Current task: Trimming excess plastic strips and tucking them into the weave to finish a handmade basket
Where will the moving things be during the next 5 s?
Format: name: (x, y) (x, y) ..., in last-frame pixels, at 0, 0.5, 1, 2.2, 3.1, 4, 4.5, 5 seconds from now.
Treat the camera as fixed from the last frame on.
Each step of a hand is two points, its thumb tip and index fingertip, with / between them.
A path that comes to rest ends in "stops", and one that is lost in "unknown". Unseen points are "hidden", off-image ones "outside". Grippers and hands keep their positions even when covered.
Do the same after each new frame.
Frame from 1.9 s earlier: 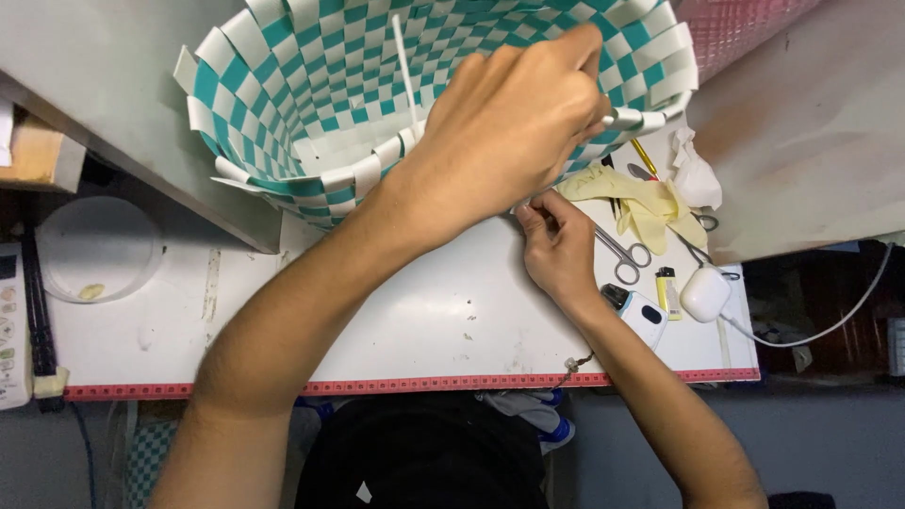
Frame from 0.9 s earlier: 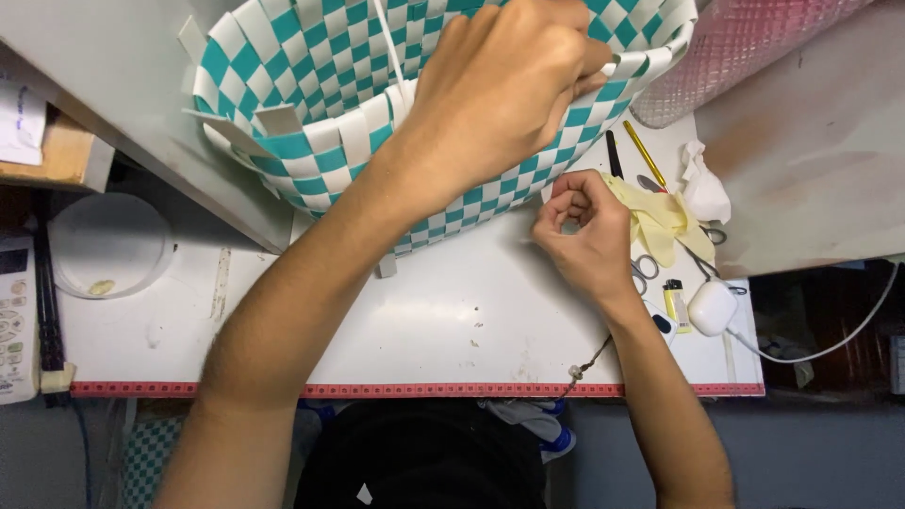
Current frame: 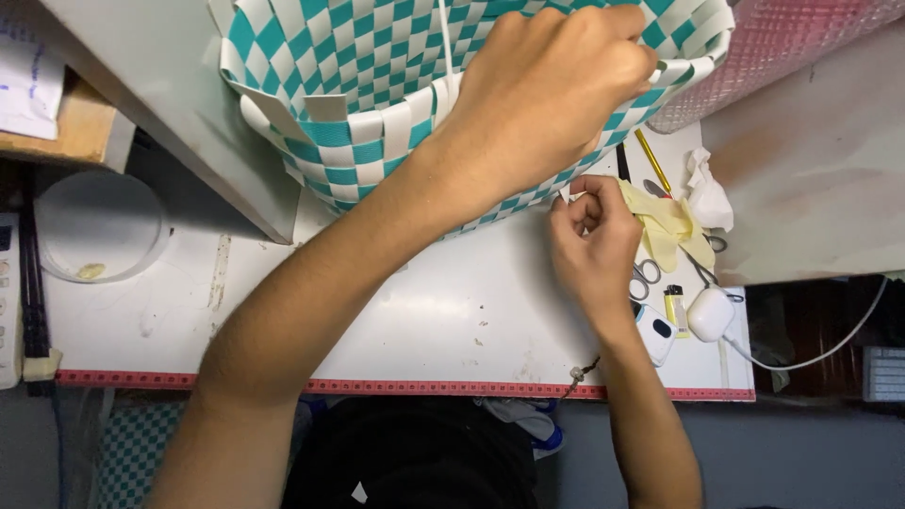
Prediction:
teal and white woven basket: (460, 92) (461, 95) (463, 96) (477, 89) (478, 87) (479, 88) (471, 90) (470, 84)
left hand: (559, 77)/(580, 99) (543, 83)/(576, 102) (560, 56)/(579, 92) (577, 60)/(587, 84) (579, 76)/(591, 92) (570, 89)/(585, 102) (570, 119)/(586, 123) (619, 87)/(599, 107)
right hand: (564, 205)/(572, 199) (558, 204)/(569, 202) (574, 210)/(578, 201) (567, 191)/(589, 177) (569, 197)/(588, 179) (559, 185)/(590, 180) (558, 194)/(607, 179) (560, 214)/(660, 129)

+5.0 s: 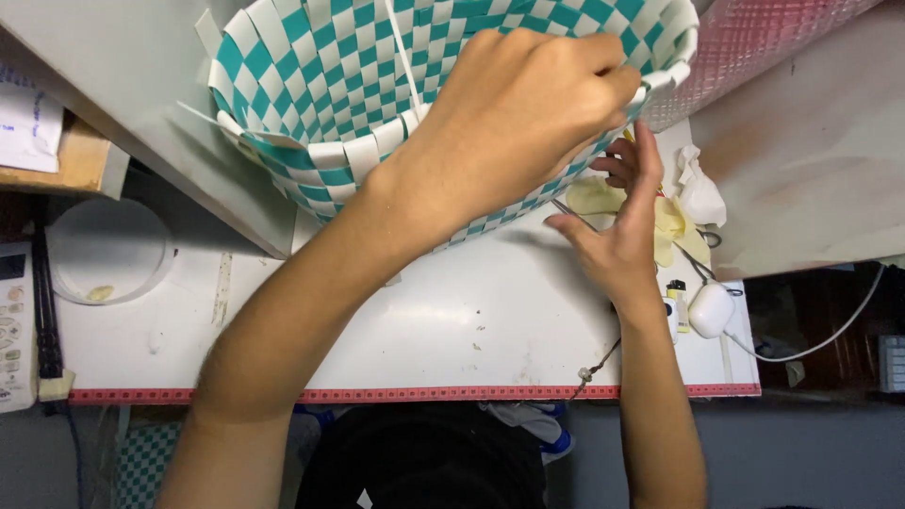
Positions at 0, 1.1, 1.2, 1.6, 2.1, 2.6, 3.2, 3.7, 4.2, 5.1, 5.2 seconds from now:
teal and white woven basket: (445, 96) (449, 108) (455, 103) (563, 154) (610, 143) (578, 137) (555, 130) (572, 107) (589, 92) (573, 92) (567, 92)
left hand: (587, 91)/(568, 111) (528, 167)/(528, 174) (526, 166)/(531, 172) (588, 254)/(579, 265) (565, 269)/(582, 278) (558, 259)/(522, 283) (554, 248)/(532, 254) (601, 225)/(599, 214) (620, 196)/(589, 224) (596, 223)/(609, 223) (589, 217)/(612, 210)
right hand: (546, 215)/(637, 128) (557, 214)/(567, 207) (595, 195)/(607, 189) (665, 283)/(721, 225) (672, 307)/(663, 276) (612, 301)/(637, 312) (588, 269)/(632, 290) (650, 241)/(685, 216) (634, 244)/(629, 244) (628, 245)/(614, 253) (623, 245)/(611, 252)

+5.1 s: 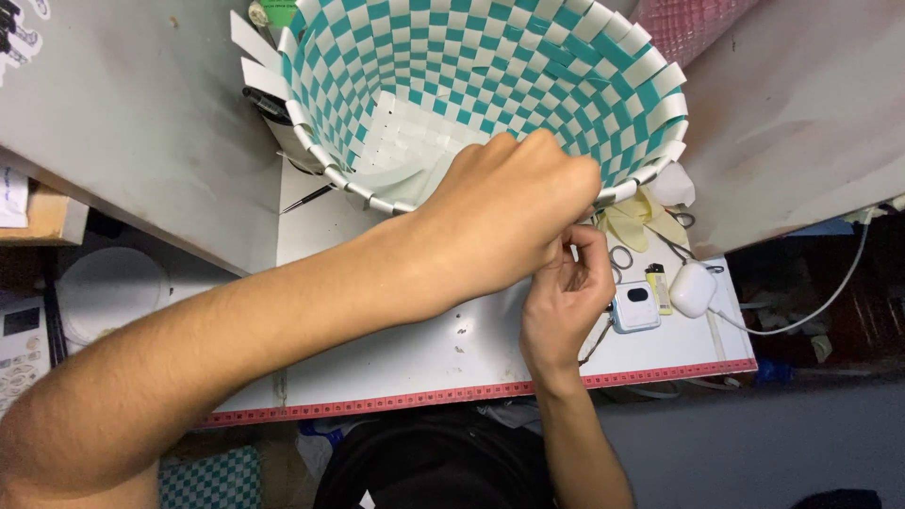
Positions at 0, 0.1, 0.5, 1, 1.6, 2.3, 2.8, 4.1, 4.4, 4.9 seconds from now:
teal and white woven basket: (481, 99) (477, 100) (481, 92) (496, 86) (472, 122) (465, 127) (466, 96) stops
left hand: (523, 215)/(531, 213) (519, 210)/(536, 201) (539, 179)/(550, 169) (552, 163)/(560, 157) (511, 224)/(503, 257) (490, 210)/(496, 255) (481, 192)/(501, 210) (512, 198)/(537, 191) (503, 189)/(544, 194) (504, 172)/(547, 177)
right hand: (556, 232)/(549, 241) (552, 233)/(546, 240) (557, 216)/(554, 231) (581, 202)/(580, 209) (552, 249)/(554, 249) (602, 226)/(560, 242) (573, 183)/(556, 167) (569, 188)/(577, 202) (567, 197)/(577, 199) (583, 169)/(579, 194)

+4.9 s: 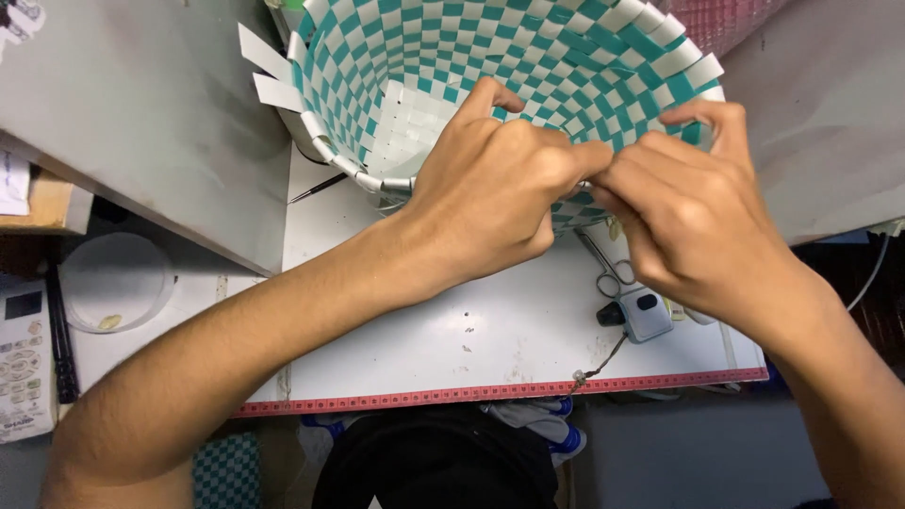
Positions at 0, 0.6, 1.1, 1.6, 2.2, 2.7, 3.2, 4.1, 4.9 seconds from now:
left hand: (530, 173)/(574, 180) (525, 179)/(569, 158) (527, 169)/(572, 164) (521, 180)/(574, 170) (560, 192)/(552, 197) (572, 183)/(564, 180) (596, 169)/(579, 174) (573, 150)/(583, 144) (619, 136)/(600, 134)
right hand: (613, 173)/(607, 198) (597, 162)/(603, 200) (599, 186)/(613, 181) (618, 185)/(650, 210) (598, 178)/(636, 190) (601, 210)/(600, 207) (607, 189)/(597, 207) (618, 188)/(617, 193) (626, 173)/(617, 186)

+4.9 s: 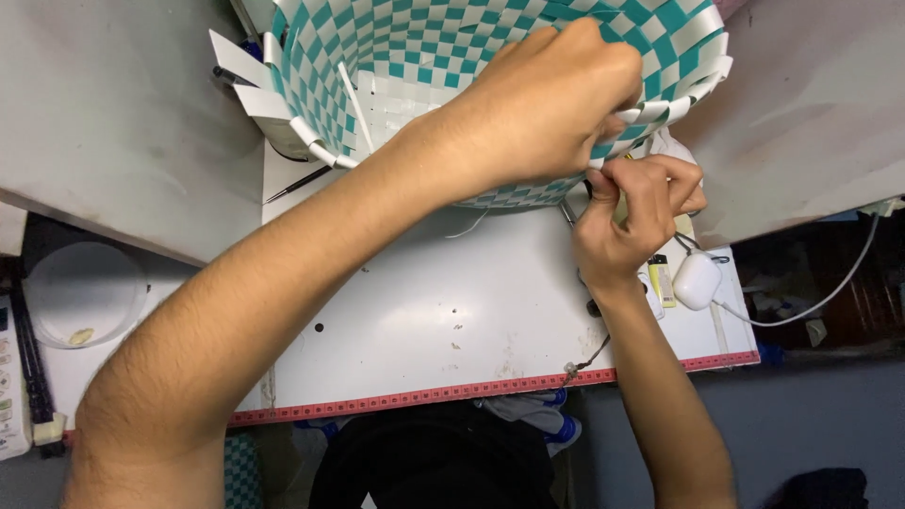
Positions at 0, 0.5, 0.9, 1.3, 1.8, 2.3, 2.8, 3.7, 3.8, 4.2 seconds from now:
teal and white woven basket: (492, 82) (492, 86) (492, 86) (493, 86) (496, 86) (493, 86) (491, 88) (463, 99) (458, 100) (454, 102)
left hand: (604, 123)/(584, 121) (592, 113)/(578, 113) (587, 112)/(584, 111) (597, 121)/(596, 112) (593, 176)/(595, 129) (566, 139)/(586, 136) (574, 141)/(593, 148) (549, 242)/(545, 201) (564, 212)/(522, 219) (523, 195)/(522, 205)
right hand: (613, 162)/(603, 176) (611, 170)/(604, 179) (611, 176)/(601, 180) (593, 170)/(593, 176) (598, 169)/(708, 101) (588, 161)/(657, 140) (618, 162)/(656, 101) (584, 215)/(590, 201) (573, 219)/(588, 212) (571, 223)/(586, 224)

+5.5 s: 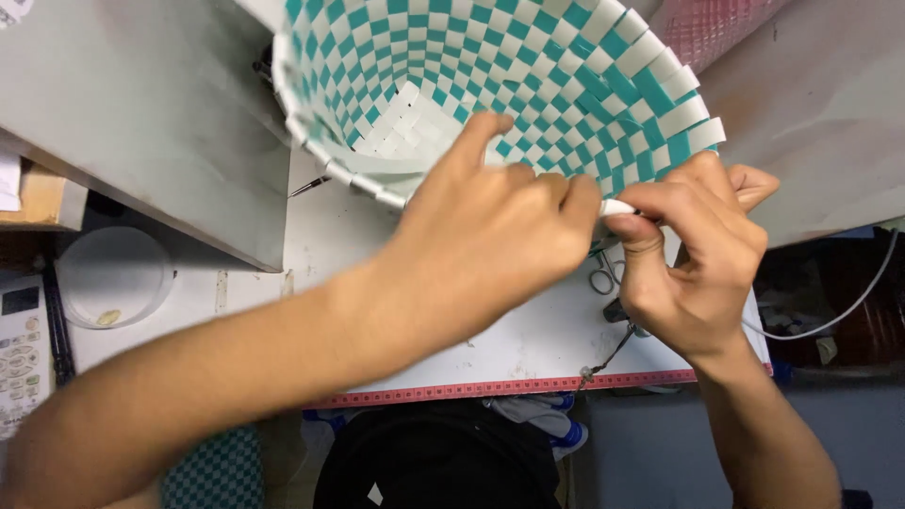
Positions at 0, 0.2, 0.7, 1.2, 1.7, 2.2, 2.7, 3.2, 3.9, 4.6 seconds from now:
teal and white woven basket: (492, 102) (491, 106) (483, 112) (487, 113) (484, 118) (483, 119) (486, 112) (489, 109) (494, 108) (499, 103)
left hand: (550, 195)/(558, 206) (587, 186)/(583, 200) (551, 201)/(557, 233) (528, 213)/(544, 228) (477, 254)/(578, 192) (538, 243)/(491, 253) (542, 198)/(508, 217) (563, 201)/(531, 199) (606, 179)/(577, 181) (599, 181)/(569, 177)
right hand: (618, 202)/(615, 220) (621, 215)/(617, 227) (604, 215)/(603, 239) (608, 214)/(605, 231) (600, 216)/(600, 238) (597, 229)/(594, 232) (552, 258)/(571, 262) (563, 246)/(567, 264) (595, 252)/(590, 258) (609, 234)/(611, 235)

